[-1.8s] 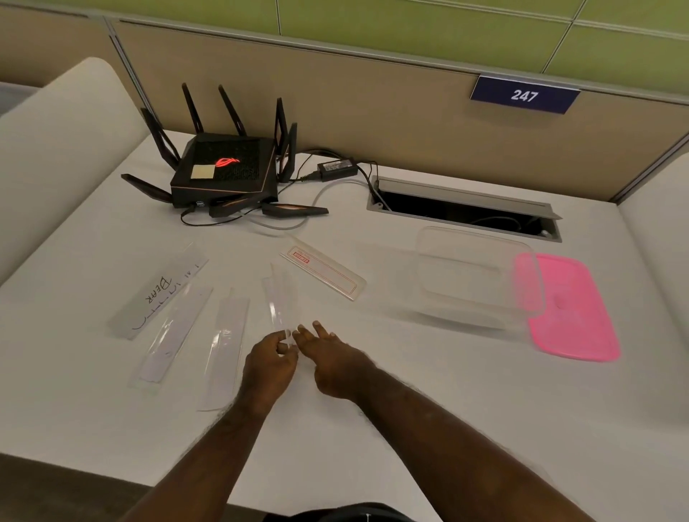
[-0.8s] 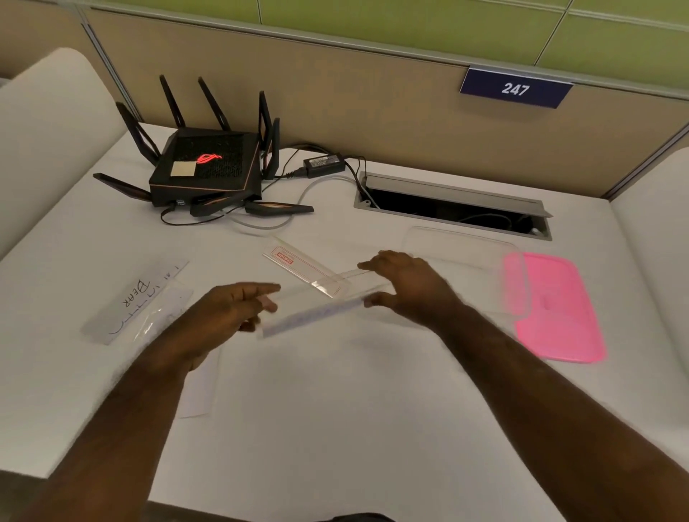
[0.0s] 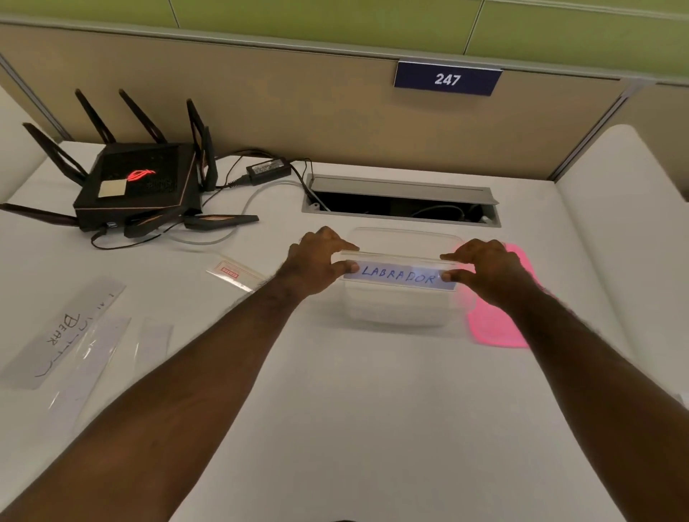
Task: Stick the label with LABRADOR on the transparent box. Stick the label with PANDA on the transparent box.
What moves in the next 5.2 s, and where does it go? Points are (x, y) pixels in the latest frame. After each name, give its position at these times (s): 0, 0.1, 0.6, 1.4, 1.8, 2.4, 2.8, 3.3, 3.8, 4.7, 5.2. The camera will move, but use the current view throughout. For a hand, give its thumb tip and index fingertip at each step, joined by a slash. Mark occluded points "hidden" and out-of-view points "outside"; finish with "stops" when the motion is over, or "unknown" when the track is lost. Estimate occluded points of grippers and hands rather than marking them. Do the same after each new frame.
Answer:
LABRADOR label strip: (401, 273) (403, 275) (404, 292) (407, 302) stops
PANDA label strip: (243, 278) (243, 278) (243, 278) (243, 278) (243, 278) (243, 278) (243, 278) (252, 293) (261, 257) (364, 257) (413, 248)
left hand: (356, 262)/(355, 245) (362, 264)/(360, 248) (359, 281)/(353, 271) (375, 284)/(363, 270) (324, 228)/(321, 218) (227, 262)/(224, 235) (233, 257)/(220, 254) (255, 274)/(243, 259) (257, 253)/(242, 240) (332, 263)/(331, 241) (377, 245)/(374, 226)
right hand: (444, 274)/(444, 256) (448, 276)/(450, 260) (443, 294)/(449, 279) (437, 297)/(442, 275) (414, 243)/(419, 226) (296, 264)/(300, 230) (266, 316)/(275, 276) (270, 315)/(270, 283) (302, 275)/(264, 241) (405, 259)/(405, 236) (447, 257)/(453, 234)

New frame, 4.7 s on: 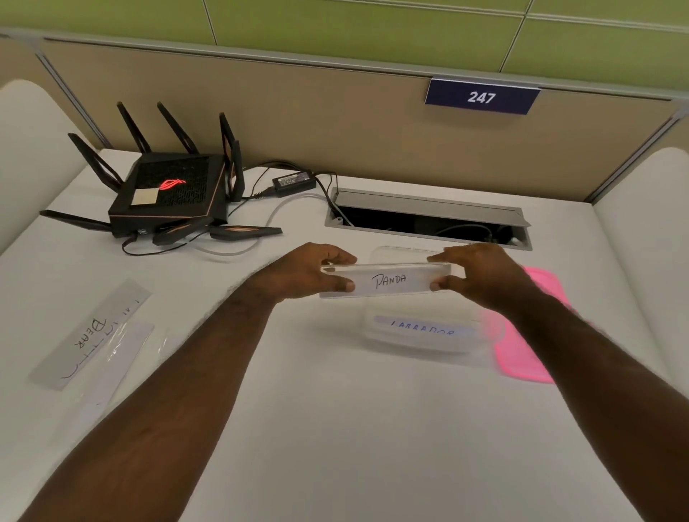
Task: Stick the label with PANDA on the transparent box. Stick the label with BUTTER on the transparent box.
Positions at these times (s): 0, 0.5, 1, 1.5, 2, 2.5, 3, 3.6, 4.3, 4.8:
PANDA label strip: (388, 280) (441, 272) (431, 291) (430, 299) (425, 301) stops
BUTTER label strip: (157, 353) (157, 353) (157, 353) (157, 353) (157, 353) (157, 353) (157, 353) (157, 353) (222, 362) (315, 318)
left hand: (355, 285)/(355, 261) (402, 268)/(399, 247) (393, 281)/(389, 270) (387, 285)/(386, 281) (394, 274)/(387, 252) (314, 294)/(296, 264) (224, 371)/(182, 348) (155, 445)/(147, 433) (203, 373)/(217, 361) (285, 320)/(285, 305)
right hand: (431, 284)/(431, 259) (475, 283)/(482, 259) (472, 299)/(481, 285) (474, 295)/(481, 292) (456, 294)/(464, 276) (371, 274)/(378, 246) (240, 349)/(238, 309) (178, 438)/(159, 390) (291, 310)/(254, 281) (374, 305)/(364, 275)

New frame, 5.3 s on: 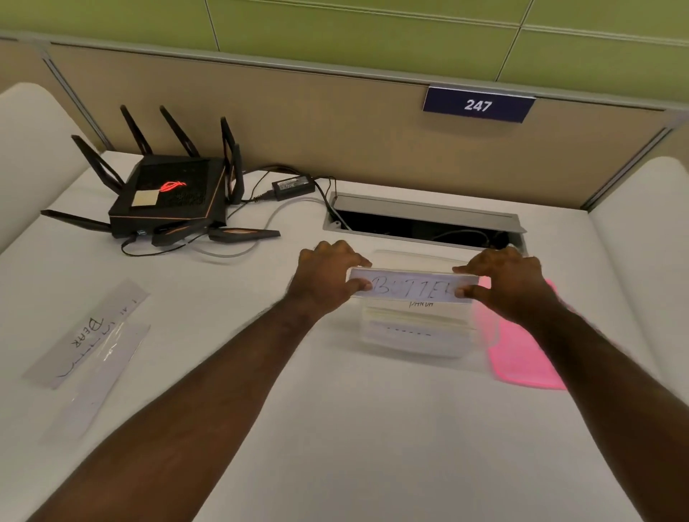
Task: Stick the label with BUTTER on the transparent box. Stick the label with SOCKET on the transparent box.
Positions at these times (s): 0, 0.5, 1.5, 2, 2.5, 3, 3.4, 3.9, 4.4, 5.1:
BUTTER label strip: (413, 285) (435, 292) (398, 303) stops
SOCKET label strip: (99, 381) (99, 381) (99, 381) (99, 381) (99, 381) (99, 381) (99, 381) (146, 355) (250, 315) (408, 280)
left hand: (371, 281)/(367, 261) (393, 283)/(386, 268) (395, 277)/(394, 264) (343, 280)/(324, 242) (224, 332)/(184, 301) (112, 398)/(62, 384) (82, 407)/(91, 398) (122, 356)/(128, 356) (212, 325)/(214, 307) (365, 280)/(367, 256)
right hand: (456, 289)/(458, 268) (471, 300)/(479, 283) (461, 301)/(472, 283) (376, 276)/(386, 239) (238, 320)/(248, 274) (139, 385)/(135, 336) (143, 377)/(117, 340) (203, 323)/(159, 300) (295, 310)/(281, 276) (441, 291)/(444, 266)

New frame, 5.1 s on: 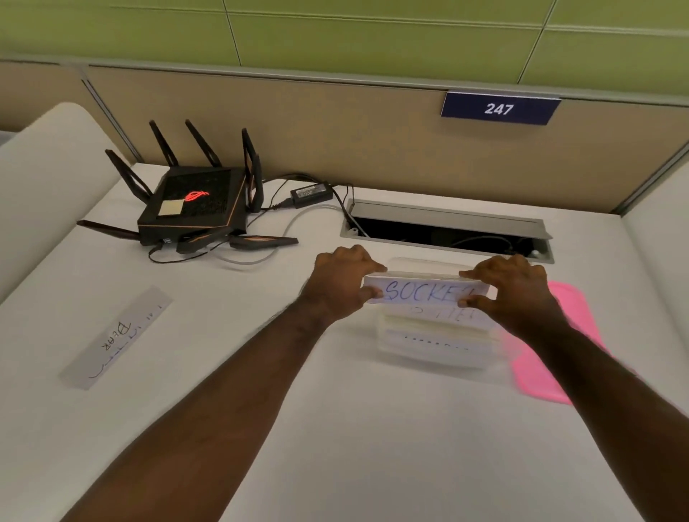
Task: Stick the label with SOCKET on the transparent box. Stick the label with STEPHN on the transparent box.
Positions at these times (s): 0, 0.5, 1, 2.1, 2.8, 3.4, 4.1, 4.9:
SOCKET label strip: (426, 290) (458, 317) (453, 337) (461, 337) stops
STEPHN / BEAR label strip: (117, 337) (117, 337) (117, 337) (117, 337) (117, 337) (124, 339) (222, 305) (422, 278)
left hand: (382, 288)/(384, 264) (415, 313)/(411, 292) (411, 333)/(402, 307) (297, 299)/(269, 265) (131, 356)/(77, 340) (94, 360)/(100, 356) (187, 314)/(190, 299) (378, 275)/(375, 259)
right hand: (461, 300)/(464, 275) (489, 331)/(499, 310) (481, 342)/(490, 322) (352, 285)/(357, 246) (194, 337)/(184, 292) (166, 347)/(136, 306) (274, 298)/(257, 269) (457, 280)/(459, 266)

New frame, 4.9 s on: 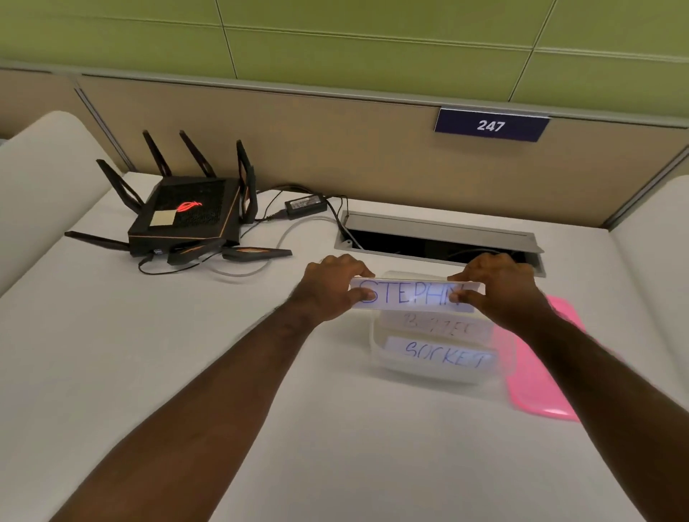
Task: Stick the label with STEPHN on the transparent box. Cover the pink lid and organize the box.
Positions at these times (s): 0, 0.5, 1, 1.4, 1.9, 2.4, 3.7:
STEPHN / BEAR label strip: (417, 294) (448, 307) (444, 319) (461, 321) (461, 321) (461, 321) hidden
pink plastic lid: (544, 364) (544, 364) (544, 364) (544, 364) (544, 364) (546, 353) (431, 319)
left hand: (373, 290)/(369, 273) (410, 300)/(404, 284) (400, 316)/(396, 303) (444, 301)/(437, 284) (541, 399)/(536, 391) (527, 418)/(524, 418) (377, 321)/(379, 313)
right hand: (451, 295)/(453, 281) (478, 312)/(485, 298) (470, 327)/(478, 312) (520, 300)/(528, 288) (596, 385)/(621, 376) (631, 408)/(623, 416) (491, 316)/(511, 310)

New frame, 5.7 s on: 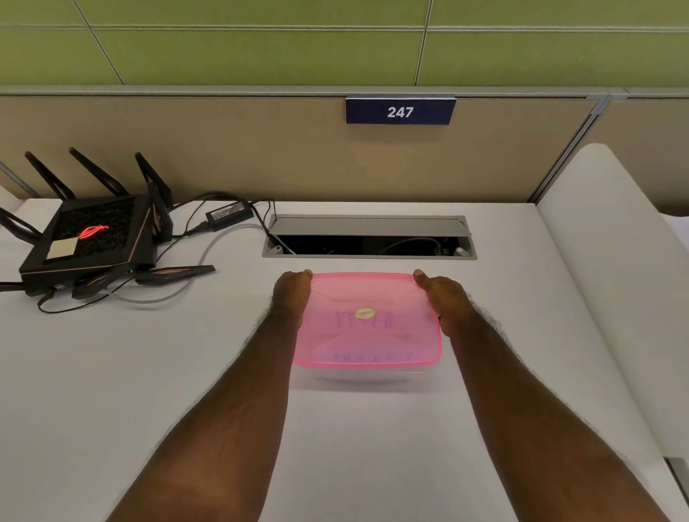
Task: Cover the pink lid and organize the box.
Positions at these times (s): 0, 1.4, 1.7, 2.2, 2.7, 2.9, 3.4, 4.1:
left hand: (305, 273)/(304, 280) (303, 353)/(302, 361) (304, 354)/(303, 360) (306, 349)/(283, 334) (413, 380)/(420, 339) (407, 379)/(417, 347) (407, 354)/(406, 320) (308, 273)/(308, 286)
right hand: (420, 267)/(420, 289) (424, 351)/(426, 355) (425, 348)/(430, 361) (426, 350)/(428, 359) (429, 349)/(430, 361) (428, 350)/(428, 362) (432, 330)/(436, 341) (415, 274)/(424, 288)

